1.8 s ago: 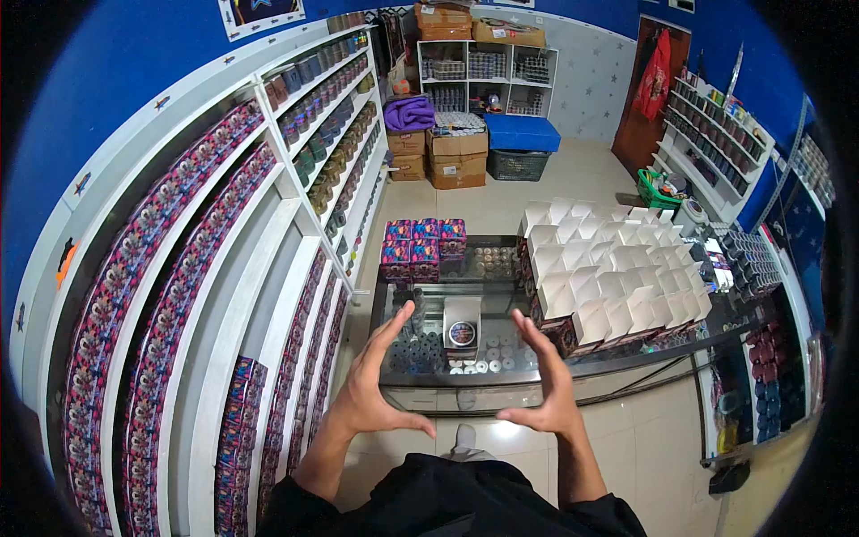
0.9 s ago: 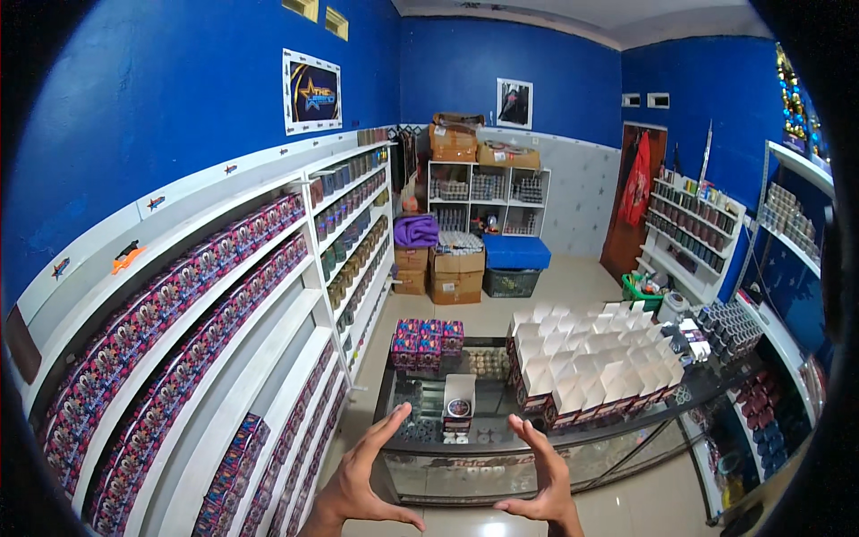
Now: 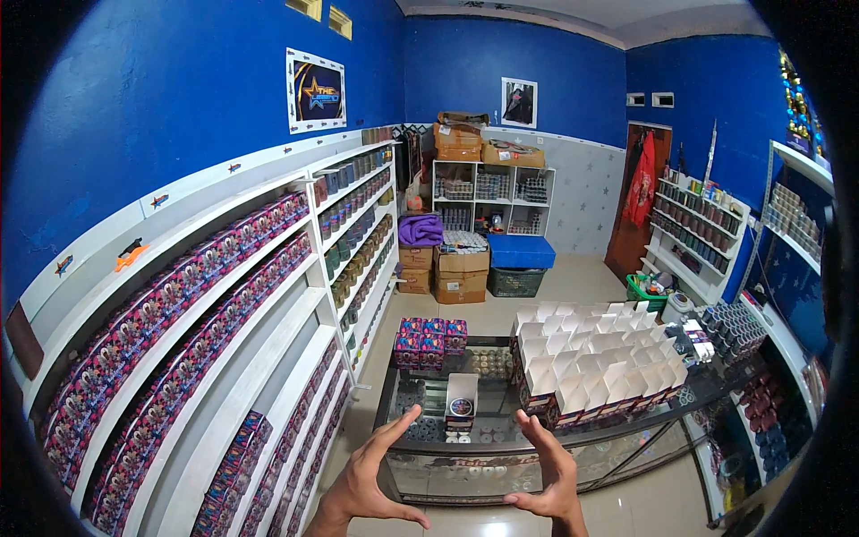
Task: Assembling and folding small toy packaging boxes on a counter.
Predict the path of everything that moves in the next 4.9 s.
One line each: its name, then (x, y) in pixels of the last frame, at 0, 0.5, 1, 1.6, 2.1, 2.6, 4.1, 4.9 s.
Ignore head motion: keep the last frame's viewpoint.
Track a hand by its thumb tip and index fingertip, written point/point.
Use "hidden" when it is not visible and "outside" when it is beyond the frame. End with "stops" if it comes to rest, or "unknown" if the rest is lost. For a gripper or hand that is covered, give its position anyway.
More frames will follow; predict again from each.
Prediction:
left hand: (437, 522)/(411, 412) (452, 522)/(429, 414) (546, 517)/(520, 422) (571, 512)/(553, 416) unknown
right hand: (494, 501)/(530, 415) (508, 501)/(545, 421) (587, 489)/(614, 410) (604, 477)/(628, 402) (602, 479)/(624, 402) (603, 477)/(630, 399) (687, 447)/(698, 381) (684, 449)/(697, 382)

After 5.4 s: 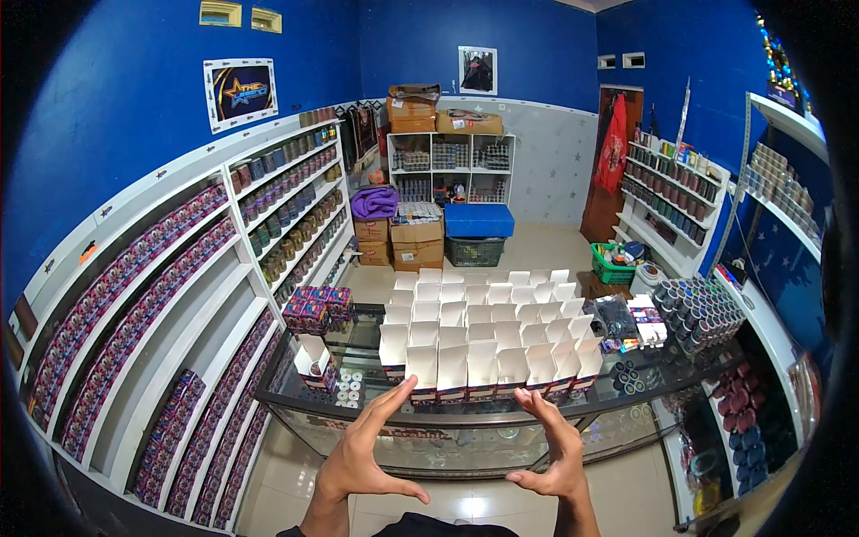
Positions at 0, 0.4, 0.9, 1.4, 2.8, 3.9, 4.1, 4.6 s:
left hand: (433, 500)/(410, 384) (448, 499)/(428, 382) (529, 494)/(508, 378) unknown
right hand: (499, 475)/(532, 391) (510, 472)/(539, 391) (577, 455)/(599, 378) (607, 449)/(623, 376) (606, 449)/(625, 377) (678, 427)/(686, 362) stops

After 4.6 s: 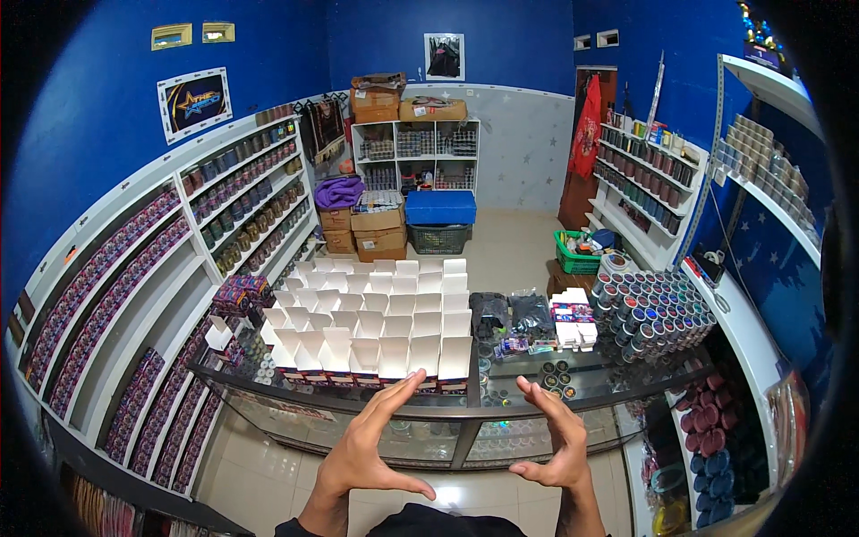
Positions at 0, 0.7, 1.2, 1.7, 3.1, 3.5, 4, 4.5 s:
right hand: (502, 468)/(529, 385) (484, 468)/(515, 386) (518, 472)/(550, 390) (588, 461)/(608, 381) (599, 456)/(624, 378) (589, 453)/(613, 376) (571, 442)/(593, 368) (583, 396)/(596, 328)

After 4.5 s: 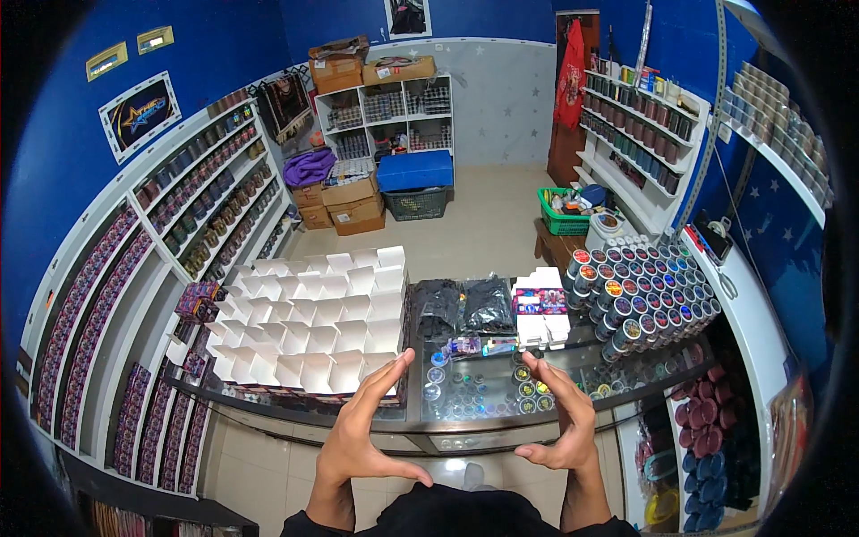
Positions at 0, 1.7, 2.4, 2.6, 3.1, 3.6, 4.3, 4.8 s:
left hand: (435, 482)/(405, 360) (444, 435)/(418, 312) (460, 356)/(459, 336) (456, 359)/(454, 339) (458, 360)/(456, 339) (457, 358)/(455, 339) stops

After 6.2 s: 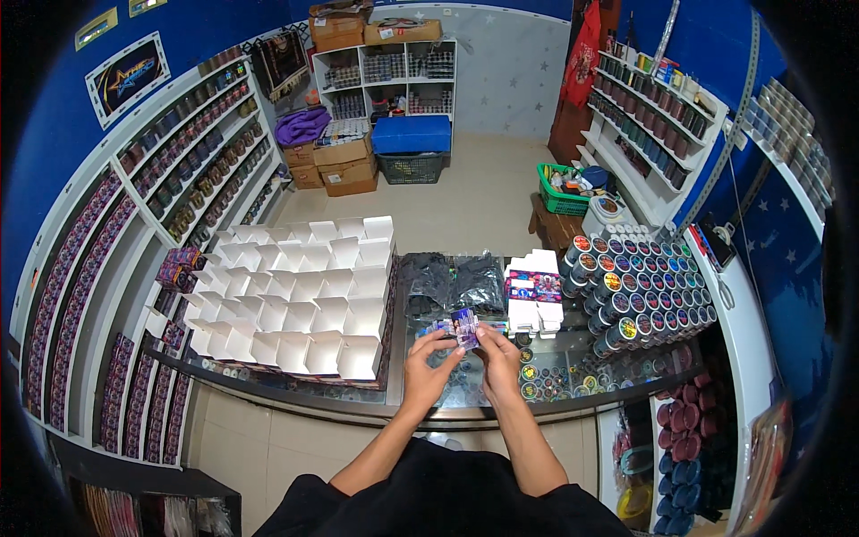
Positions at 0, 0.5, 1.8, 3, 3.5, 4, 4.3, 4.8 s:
small purple printed cards: (464, 329) (457, 343) (464, 332) (462, 337) (464, 338) (465, 338) (470, 343) (466, 364)
left hand: (461, 353)/(452, 344) (442, 355)/(438, 350) (452, 349)/(440, 316) (445, 357)/(443, 323) (445, 357)/(445, 323) (448, 358)/(447, 325) (455, 363)/(453, 329) (450, 384)/(449, 349)
right hand: (478, 332)/(471, 330) (470, 340)/(470, 330) (482, 336)/(479, 337) (472, 358)/(474, 323) (474, 358)/(476, 325) (477, 358)/(480, 327) (483, 365)/(486, 331) (482, 385)/(485, 349)

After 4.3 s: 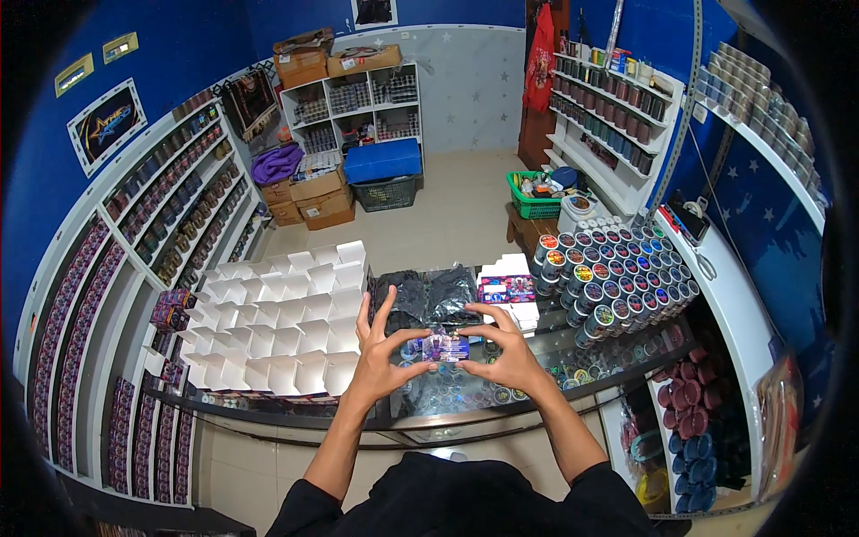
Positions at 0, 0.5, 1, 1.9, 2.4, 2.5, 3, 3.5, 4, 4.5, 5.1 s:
small purple printed cards: (446, 348) (442, 366) (418, 416) (429, 461) (444, 458) (445, 457) (451, 454) (450, 459) (462, 459) (458, 471) (369, 477)
left hand: (434, 368)/(428, 336) (431, 388)/(424, 354) (403, 431)/(393, 401) (410, 474)/(398, 447) unknown
right hand: (461, 367)/(459, 334) (461, 385)/(458, 350) (438, 436)/(436, 401) (453, 478)/(451, 449) (467, 473)/(466, 445) unknown

